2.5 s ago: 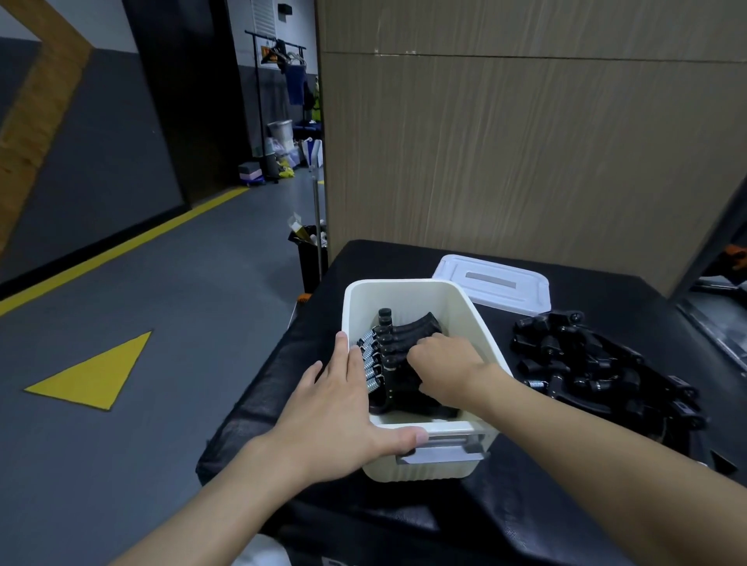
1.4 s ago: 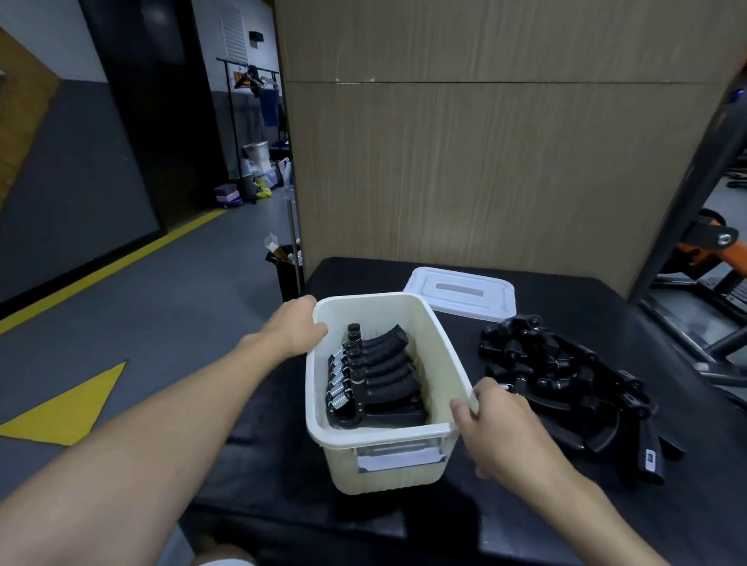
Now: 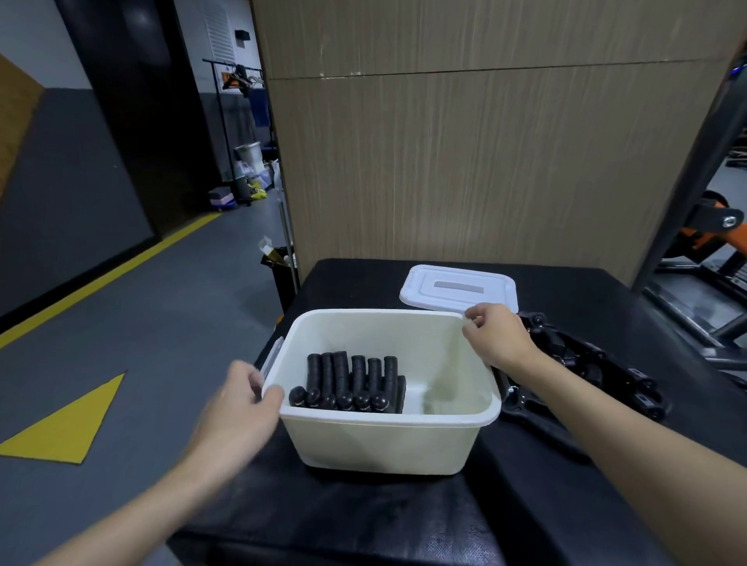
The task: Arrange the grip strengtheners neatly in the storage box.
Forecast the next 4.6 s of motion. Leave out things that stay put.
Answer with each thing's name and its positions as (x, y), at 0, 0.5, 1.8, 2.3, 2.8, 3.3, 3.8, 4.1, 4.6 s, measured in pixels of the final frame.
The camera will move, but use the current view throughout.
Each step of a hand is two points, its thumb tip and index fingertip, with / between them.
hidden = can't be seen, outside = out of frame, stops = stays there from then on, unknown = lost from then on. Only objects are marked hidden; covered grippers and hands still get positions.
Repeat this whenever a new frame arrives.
white plastic storage box: (383, 391) (389, 389) (397, 395) stops
black grip strengthener: hidden hidden (484, 251) (411, 291) (395, 286) (417, 319) (421, 378) (410, 391) (410, 395)
left hand: (270, 384)/(264, 388) (271, 369)/(276, 372) (326, 374)/(308, 339) (376, 274)/(370, 283) (377, 271)/(367, 285) (400, 319)/(409, 315) (322, 356)/(322, 336) (318, 358)/(317, 337) (314, 362)/(316, 339)
right hand: (477, 330)/(466, 330) (485, 348)/(487, 355) (512, 246)/(518, 236) (457, 289)/(456, 281) (464, 299)/(457, 300) (410, 303)/(413, 318) (430, 384)/(438, 395) (418, 398)/(433, 397) (416, 412)/(410, 403)

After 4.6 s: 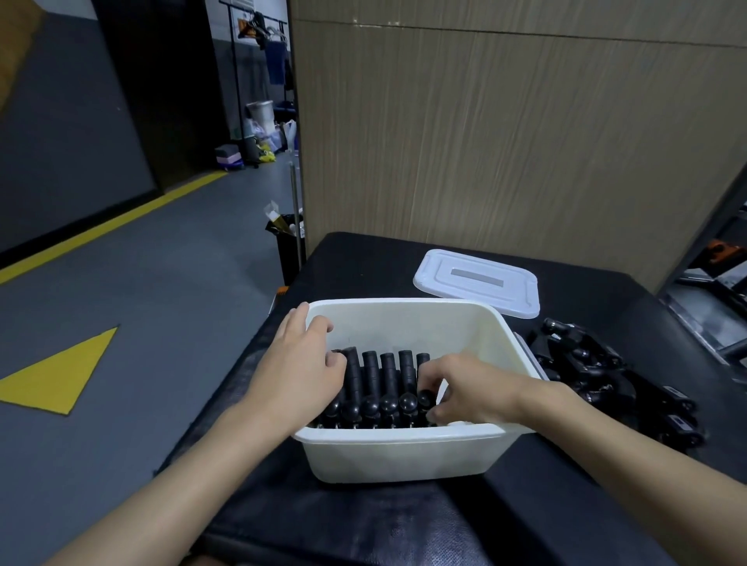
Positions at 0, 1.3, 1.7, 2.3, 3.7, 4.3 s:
black grip strengthener: hidden hidden hidden hidden (575, 335) (472, 316)
left hand: (324, 347)/(327, 321) (324, 347)/(327, 320) (323, 347)/(326, 320) (324, 346)/(328, 322) (323, 348)/(327, 334) (475, 340)/(462, 346)
right hand: (431, 413)/(426, 403) (436, 431)/(407, 379) (428, 430)/(408, 383) (537, 350)/(531, 340) (553, 330)/(570, 294) (456, 363)/(466, 284)

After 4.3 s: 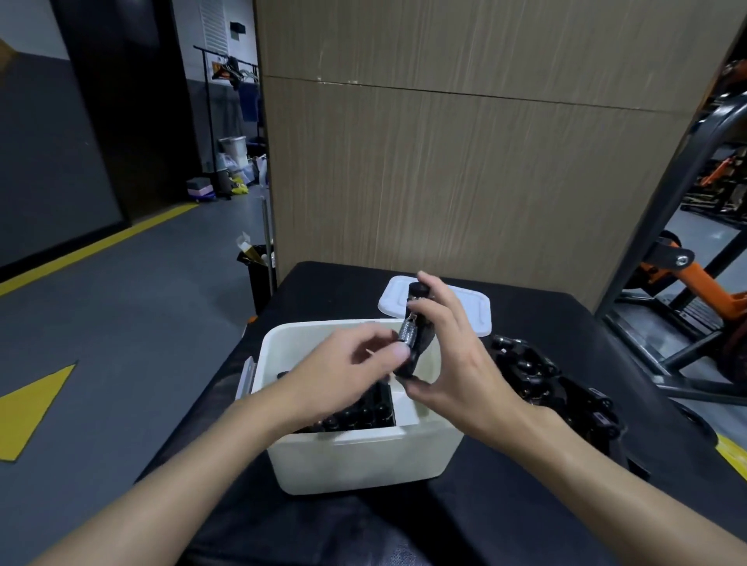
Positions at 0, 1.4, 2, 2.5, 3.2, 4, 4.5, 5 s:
black grip strengthener: (413, 330) (398, 392) (398, 396) (398, 386) stops
black grip strengthener: hidden hidden hidden hidden (517, 363) (513, 329) (423, 309) (402, 309)
left hand: (411, 348)/(405, 356) (301, 362)/(294, 352) (298, 366)/(294, 356) (296, 369)/(300, 364) (296, 374)/(298, 375) (298, 374)/(299, 374) (359, 358)/(360, 324) (383, 338)/(387, 301)
right hand: (401, 371)/(405, 303) (404, 413)/(409, 410) (407, 409)/(403, 395) (474, 386)/(447, 358) (510, 379)/(517, 376) (539, 332)/(535, 318) (453, 314)/(443, 295) (429, 313)/(421, 284)

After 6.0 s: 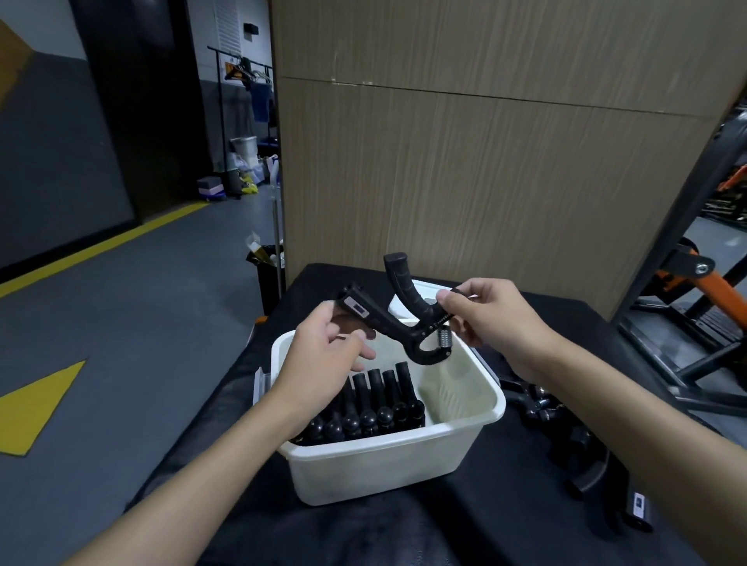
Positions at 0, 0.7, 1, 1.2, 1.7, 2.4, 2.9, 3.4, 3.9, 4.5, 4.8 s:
black grip strengthener: (403, 315) (440, 375) (422, 390) (423, 392) (421, 393) (430, 395) stops
black grip strengthener: hidden hidden hidden hidden hidden hidden (574, 430) (580, 418) (532, 312) (434, 349) (433, 340)
left hand: (358, 330)/(366, 310) (313, 361)/(302, 345) (304, 362)/(301, 346) (298, 373)/(295, 348) (291, 378)/(295, 351) (308, 379)/(315, 360) (319, 375)/(320, 358) (315, 375)/(317, 360) (379, 352)/(379, 329) (395, 325)/(402, 331) (387, 313)/(404, 291)
right hand: (439, 292)/(446, 309) (427, 346)/(452, 355) (420, 382)/(438, 388) (423, 391)/(434, 404) (435, 407)/(419, 402) (537, 426)/(537, 392) (564, 422)/(558, 423) (595, 378)/(598, 388) (584, 297)/(596, 315) (463, 293)/(443, 263) (444, 299)/(432, 291)

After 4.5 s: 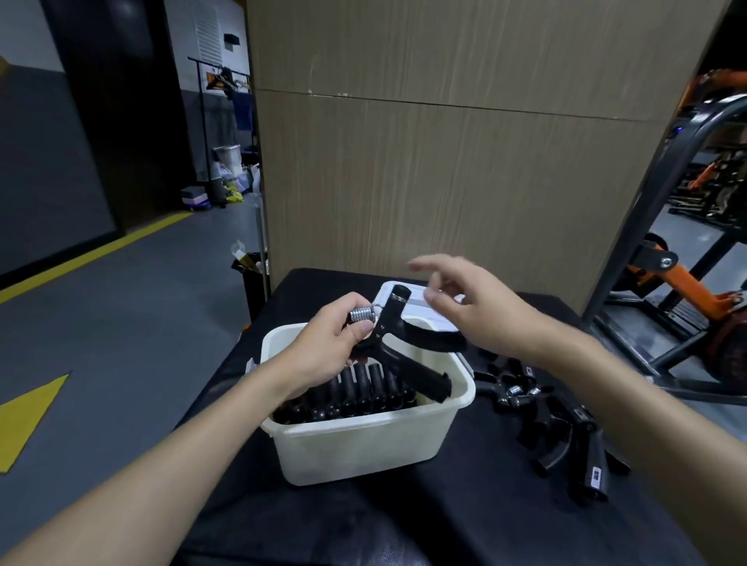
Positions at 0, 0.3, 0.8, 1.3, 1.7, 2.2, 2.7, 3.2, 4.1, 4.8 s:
black grip strengthener: (403, 341) (400, 332) (420, 356) (393, 318) (407, 341) (422, 367) (413, 377) (413, 379) (413, 375) (420, 377)
left hand: (367, 320)/(373, 325) (358, 309)/(374, 288) (292, 364)/(289, 336) (292, 365)/(291, 344) (299, 368)/(296, 338) (297, 371)/(297, 338) (297, 373)/(298, 342) (295, 377)/(299, 345) (417, 406)/(406, 402) (414, 408)/(413, 407)
right hand: (424, 288)/(406, 261) (409, 294)/(398, 287) (418, 323)/(423, 325) (418, 294)/(406, 293) (422, 310)/(406, 314) (440, 345)/(429, 357) (433, 405)/(425, 396) (428, 397)/(424, 401) (424, 390)/(427, 393) (420, 398)/(417, 390)

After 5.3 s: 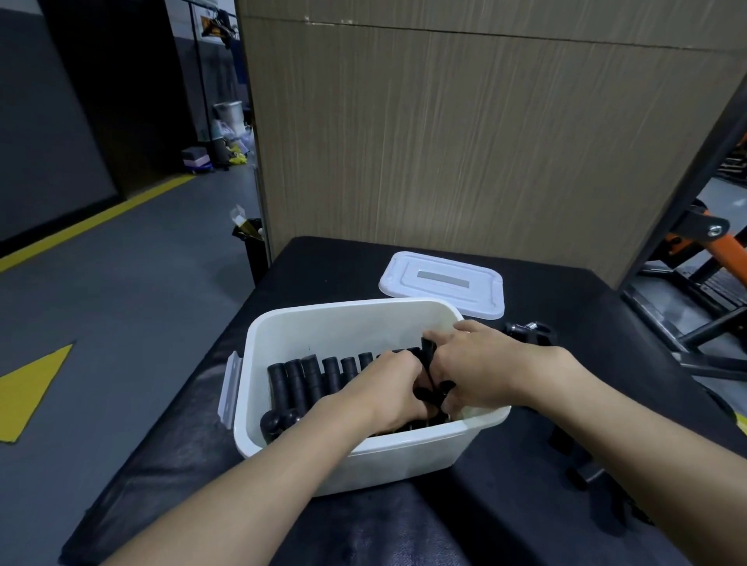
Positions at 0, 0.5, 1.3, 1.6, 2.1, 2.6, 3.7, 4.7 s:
black grip strengthener: (434, 373) (429, 375) (441, 380) (443, 376) (442, 326) (324, 331) (324, 358) (334, 360)
left hand: (432, 406)/(414, 411) (428, 406)/(420, 408) (428, 415)/(423, 402) (432, 414)/(418, 400) (378, 322)/(397, 326) (319, 359)/(324, 314) (311, 399)/(301, 324) (324, 393)/(305, 320)
right hand: (436, 403)/(440, 389) (438, 407)/(439, 388) (441, 414)/(423, 365) (448, 403)/(439, 354) (442, 357)/(448, 328) (322, 342)/(345, 340) (353, 359)/(369, 337) (364, 374)/(375, 318)

